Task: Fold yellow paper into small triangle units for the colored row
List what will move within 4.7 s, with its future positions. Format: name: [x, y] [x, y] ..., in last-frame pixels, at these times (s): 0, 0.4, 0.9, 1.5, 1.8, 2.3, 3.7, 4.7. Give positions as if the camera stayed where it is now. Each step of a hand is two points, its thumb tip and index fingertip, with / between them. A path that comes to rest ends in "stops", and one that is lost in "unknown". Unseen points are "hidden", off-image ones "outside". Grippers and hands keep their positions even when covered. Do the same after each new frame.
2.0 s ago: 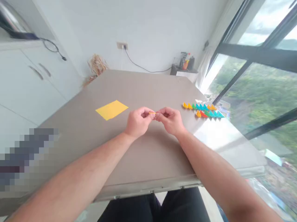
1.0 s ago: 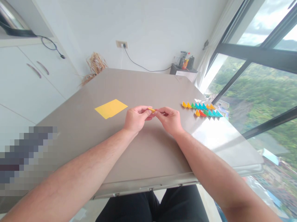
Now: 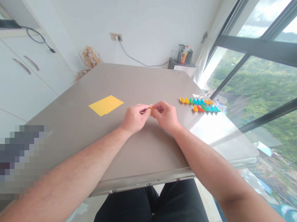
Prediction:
right hand: [153, 110]/[153, 111] [155, 112]/[150, 113] [153, 111]/[151, 114] [152, 112]/[152, 114] [151, 111]/[150, 113] [151, 111]/[147, 111] [149, 109]/[147, 109] [149, 105]/[152, 107]

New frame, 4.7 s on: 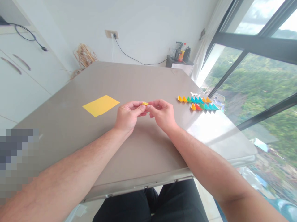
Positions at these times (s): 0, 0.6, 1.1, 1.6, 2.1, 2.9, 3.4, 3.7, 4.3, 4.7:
left hand: [148, 105]/[147, 104] [148, 105]/[146, 108] [145, 104]/[144, 109] [148, 107]/[146, 111] [147, 108]/[147, 108] [146, 109]/[146, 112] stops
right hand: [146, 105]/[149, 107] [146, 106]/[149, 109] [146, 107]/[148, 111] [147, 105]/[150, 108] [148, 110]/[148, 113] [148, 110]/[150, 109] [150, 110]/[151, 111] [152, 109]/[152, 111] [150, 109]/[151, 113] [152, 108]/[149, 111]

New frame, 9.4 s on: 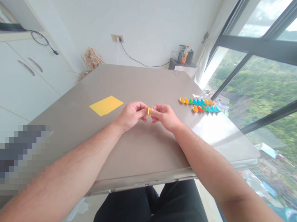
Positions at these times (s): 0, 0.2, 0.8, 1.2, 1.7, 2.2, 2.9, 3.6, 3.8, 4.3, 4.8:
left hand: [152, 110]/[148, 113] [152, 110]/[147, 112] [151, 109]/[147, 111] [151, 112]/[148, 112] [153, 112]/[148, 114] [149, 106]/[144, 108] [151, 110]/[146, 108] [150, 110]/[149, 109] [149, 111]/[149, 111] [148, 111]/[150, 112] [145, 107]/[146, 106]
right hand: [147, 110]/[152, 115] [148, 109]/[152, 115] [147, 109]/[150, 116] [148, 109]/[151, 113] [147, 111]/[151, 115] [150, 109]/[151, 112] [146, 110]/[148, 116] [152, 110]/[153, 112] [152, 111]/[154, 113] [151, 111]/[153, 114] [156, 111]/[154, 108]

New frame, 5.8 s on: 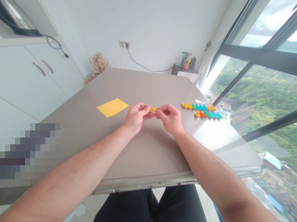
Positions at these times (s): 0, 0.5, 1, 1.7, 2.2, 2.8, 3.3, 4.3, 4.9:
left hand: [151, 108]/[148, 109] [155, 110]/[151, 108] [156, 111]/[153, 108] [156, 112]/[154, 111] [153, 111]/[151, 110] [152, 110]/[150, 109] [153, 113]/[153, 111] [154, 115]/[157, 109] [149, 108]/[149, 104]
right hand: [156, 111]/[158, 112] [155, 110]/[158, 112] [155, 111]/[159, 108] [156, 111]/[159, 110] [155, 112]/[156, 111] [154, 113]/[153, 112] [155, 114]/[153, 116] [156, 115]/[154, 119] [155, 116]/[152, 116]

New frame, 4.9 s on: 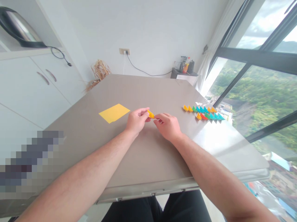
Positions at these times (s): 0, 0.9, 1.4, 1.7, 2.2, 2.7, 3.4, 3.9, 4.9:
small folded yellow paper piece: [151, 115] [183, 106] [183, 107] stops
left hand: [150, 113]/[150, 108] [153, 115]/[151, 110] [152, 116]/[151, 110] [152, 116]/[151, 111] [152, 117]/[151, 111] [150, 115]/[150, 111] [116, 121]/[115, 113] [119, 120]/[113, 112] [114, 120]/[110, 108]
right hand: [157, 120]/[154, 120] [187, 108]/[185, 110] [186, 109]/[185, 111] [186, 110]/[185, 112] [184, 110]/[184, 111] [153, 121]/[155, 125] [125, 112]/[128, 110] [122, 115]/[127, 112] [128, 111]/[128, 109]

